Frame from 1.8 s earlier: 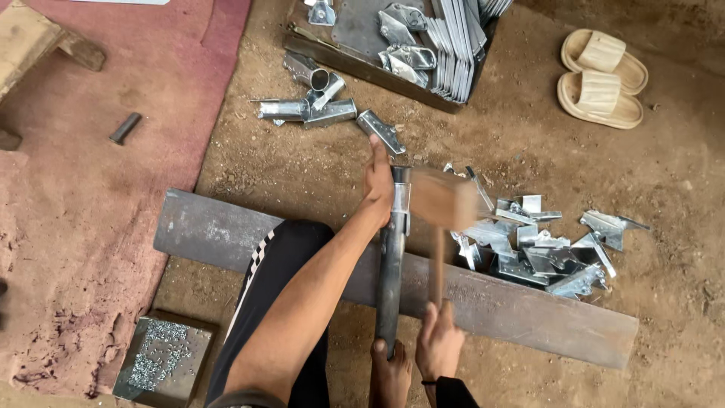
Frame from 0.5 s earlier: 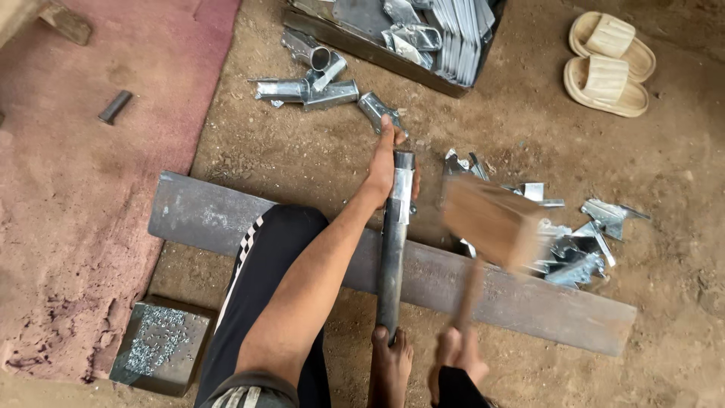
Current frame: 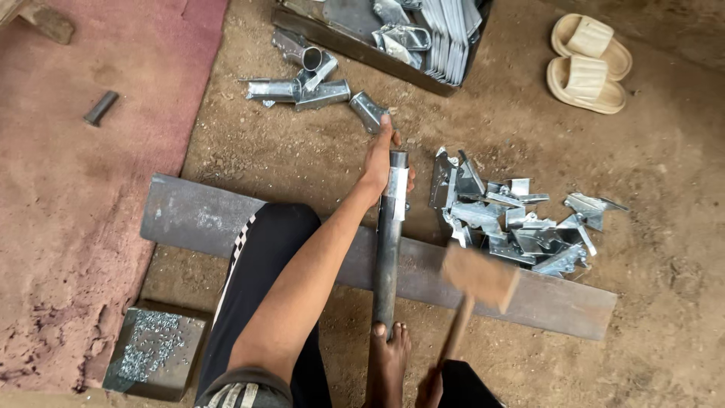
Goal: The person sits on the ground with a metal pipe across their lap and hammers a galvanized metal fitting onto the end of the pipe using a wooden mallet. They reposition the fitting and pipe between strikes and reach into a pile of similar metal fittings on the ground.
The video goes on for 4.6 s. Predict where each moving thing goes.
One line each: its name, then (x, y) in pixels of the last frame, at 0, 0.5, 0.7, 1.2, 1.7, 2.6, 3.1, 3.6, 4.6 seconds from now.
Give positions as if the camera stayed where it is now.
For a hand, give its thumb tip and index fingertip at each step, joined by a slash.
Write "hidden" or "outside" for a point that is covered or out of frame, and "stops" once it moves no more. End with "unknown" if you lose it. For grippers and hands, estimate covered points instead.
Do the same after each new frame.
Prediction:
wooden mallet: (473, 292) (415, 356) (415, 356) (415, 356) (418, 350) (549, 406) (416, 240) (501, 273) outside
galvanized metal fitting: (397, 188) (381, 136) (369, 100) (421, 74) (436, 156) (421, 166) (423, 159) (421, 166) (418, 165)
dark metal pipe: (389, 244) (377, 226) (400, 233) (400, 233) (400, 233) (394, 238) (393, 241) (396, 235) (394, 233)
left hand: (381, 119)/(396, 146) (360, 59)/(386, 104) (321, 30)/(364, 62) (466, 159)/(477, 129) (414, 247)/(443, 223) (414, 159)/(430, 178) (412, 160)/(425, 177) (417, 159)/(432, 177) (413, 161)/(426, 176)
right hand: (400, 323)/(414, 327) (368, 323)/(387, 330) (364, 316)/(380, 321) (366, 315)/(380, 304) (366, 317)/(378, 311) (431, 345)/(426, 332) (419, 308)/(426, 305) (447, 334)/(438, 327) (456, 326)/(450, 317)

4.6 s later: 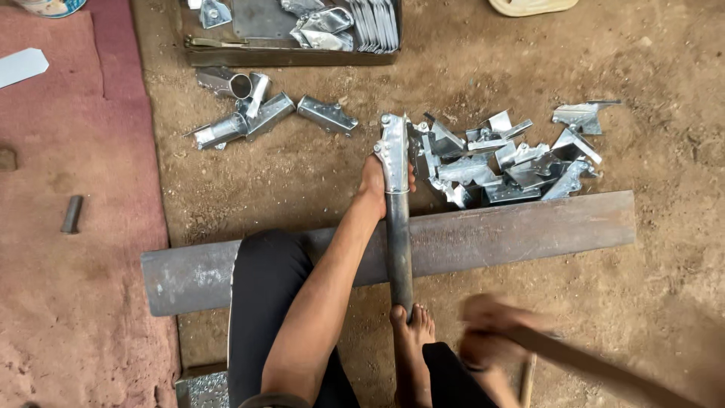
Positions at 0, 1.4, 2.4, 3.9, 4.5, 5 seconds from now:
wooden mallet: (612, 374) (444, 201) (465, 315) (465, 315) (510, 328) (476, 236)
galvanized metal fitting: (393, 153) (396, 165) (294, 134) (289, 184) stops
galvanized metal fitting: (424, 153) (424, 153) (428, 146) (400, 184) (397, 175) (396, 174)
left hand: (388, 150)/(406, 161) (365, 125)/(406, 159) (290, 113)/(286, 115) (417, 182)/(393, 168) (387, 172)/(383, 161) (383, 168)/(379, 176)
right hand: (490, 320)/(483, 309) (431, 289)/(435, 286) (429, 170)/(449, 165) (462, 281)/(469, 270) (407, 316)/(411, 296) (444, 296)/(448, 293)

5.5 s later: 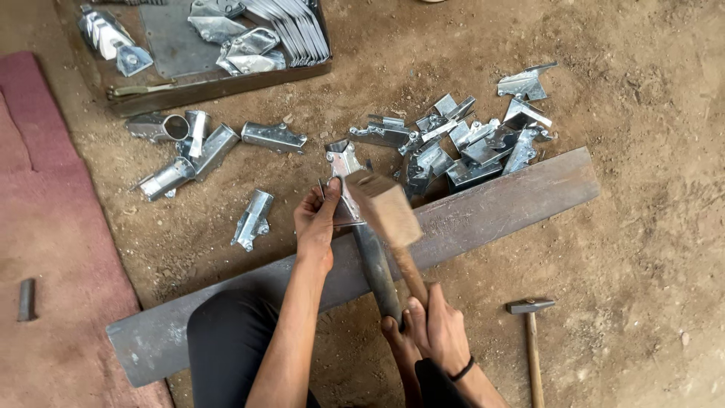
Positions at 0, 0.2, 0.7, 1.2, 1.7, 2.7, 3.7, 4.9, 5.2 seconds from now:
wooden mallet: (392, 227) (379, 184) (467, 249) (565, 308) (419, 228) (500, 243) (533, 293) (431, 242) (432, 256)
galvanized metal fitting: (346, 185) (353, 195) (366, 183) (363, 177) (364, 174) (362, 171) (362, 177) (324, 85) (300, 145)
dark metal pipe: (367, 240) (367, 240) (367, 240) (367, 240) (367, 240) (379, 224) (381, 229) (390, 231) (390, 231)
left hand: (334, 187)/(334, 198) (334, 181)/(332, 191) (346, 150)/(323, 149) (343, 150)/(319, 154) (333, 140)/(364, 139) (326, 143)/(376, 159) (334, 158)/(365, 167) (287, 31)/(327, 53) (350, 122)/(320, 140)
right hand: (413, 302)/(422, 298) (409, 270)/(419, 269) (478, 328)/(461, 332) (387, 314)/(395, 319) (380, 317)/(393, 328) (392, 307)/(405, 309) (414, 288)/(419, 292) (397, 304)/(412, 296) (445, 312)/(453, 314)

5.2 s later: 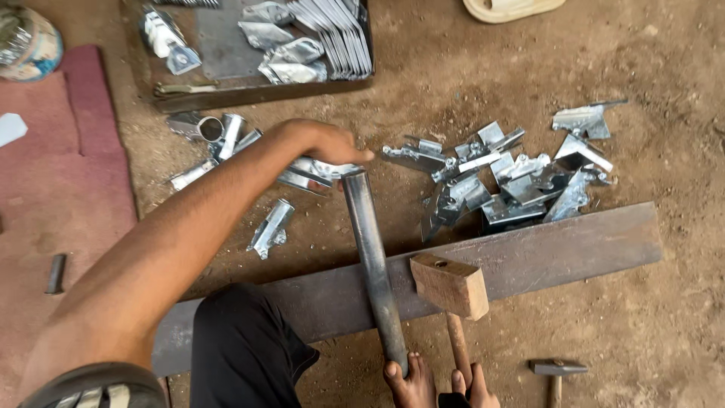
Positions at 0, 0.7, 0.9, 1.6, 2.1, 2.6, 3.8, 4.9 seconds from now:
wooden mallet: (451, 300) (464, 270) (519, 246) (646, 335) (414, 230) (590, 313) (405, 244) (413, 272)
galvanized metal fitting: (317, 172) (383, 247) (382, 241) (374, 243) (362, 240) (360, 238) (363, 239) (355, 239)
dark metal pipe: (374, 270) (374, 270) (374, 270) (374, 270) (374, 270) (374, 270) (371, 283) (369, 291)
left hand: (375, 155)/(341, 168) (413, 239)/(403, 188) (330, 166)/(343, 168) (310, 170)/(325, 177) (297, 167)/(328, 184) (300, 166)/(311, 162) (311, 171)/(349, 189) (307, 176)/(347, 191)
right hand: (456, 370)/(464, 373) (474, 363)/(464, 361) (492, 363)/(480, 350) (502, 337)/(476, 344) (445, 328)/(434, 336) (484, 354)/(465, 342) (439, 339)/(446, 340) (383, 370)/(399, 369)

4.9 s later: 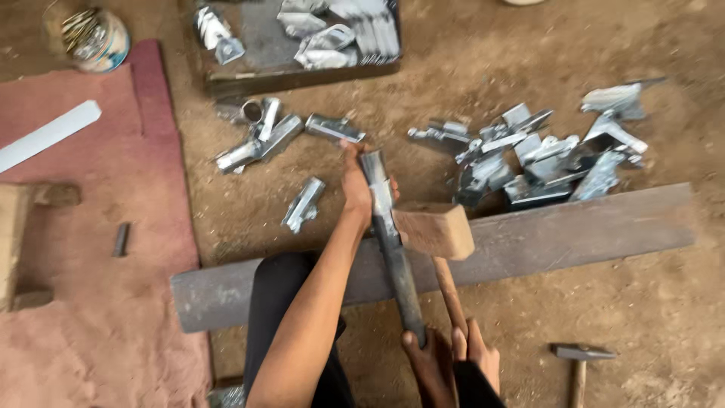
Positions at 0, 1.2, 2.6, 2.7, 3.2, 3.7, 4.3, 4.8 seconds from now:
wooden mallet: (437, 247) (499, 299) (631, 399) (555, 280) (696, 228) (507, 233) (623, 205) (669, 376)
galvanized metal fitting: (382, 202) (371, 159) (379, 173) (380, 172) (373, 175) (381, 174) stops
left hand: (340, 142)/(376, 158) (394, 264)/(413, 214) (364, 162)/(395, 175) (366, 160)/(392, 172) (339, 157)/(393, 176) (368, 159)/(394, 168) (372, 161)/(392, 172) (372, 165)/(392, 174)
right hand: (406, 336)/(422, 338) (408, 348)/(417, 329) (474, 347)/(495, 341) (455, 314)/(464, 314) (507, 325)/(496, 319) (465, 312)/(467, 317) (500, 320)/(495, 311) (531, 355)/(513, 338)

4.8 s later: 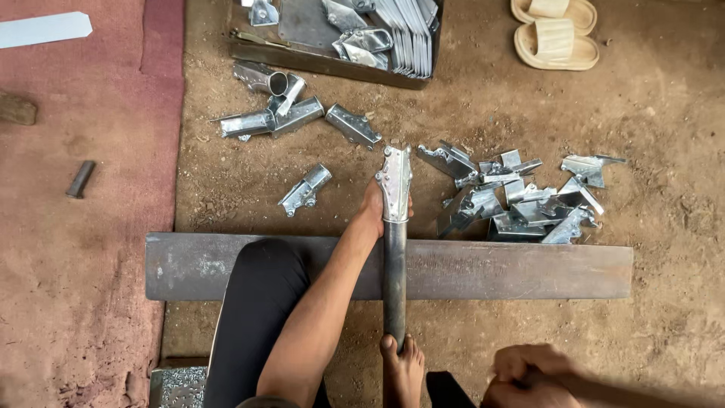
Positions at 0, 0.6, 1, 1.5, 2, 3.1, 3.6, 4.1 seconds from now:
wooden mallet: (629, 399) (439, 240) (472, 241) (516, 265) (470, 295) (439, 323) stops
galvanized metal fitting: (394, 184) (394, 185) (395, 194) (394, 194) (390, 128) (294, 166) stops
galvanized metal fitting: (470, 207) (470, 207) (470, 207) (470, 207) (470, 207) (477, 196) (446, 173) (365, 197)
dark metal pipe: (394, 255) (394, 259) (397, 263) (399, 259) (398, 257) (475, 226) stops
left hand: (388, 170)/(406, 184) (388, 166)/(404, 177) (363, 162)/(409, 190) (372, 160)/(410, 189) (360, 95)/(404, 109) (477, 200)/(465, 184) (451, 149)/(423, 123) (392, 148)/(354, 125)
right hand: (527, 369)/(510, 352) (446, 327)/(452, 333) (462, 336)/(455, 351) (463, 334)/(457, 331) (389, 341)/(401, 326) (375, 329)/(385, 324) unknown

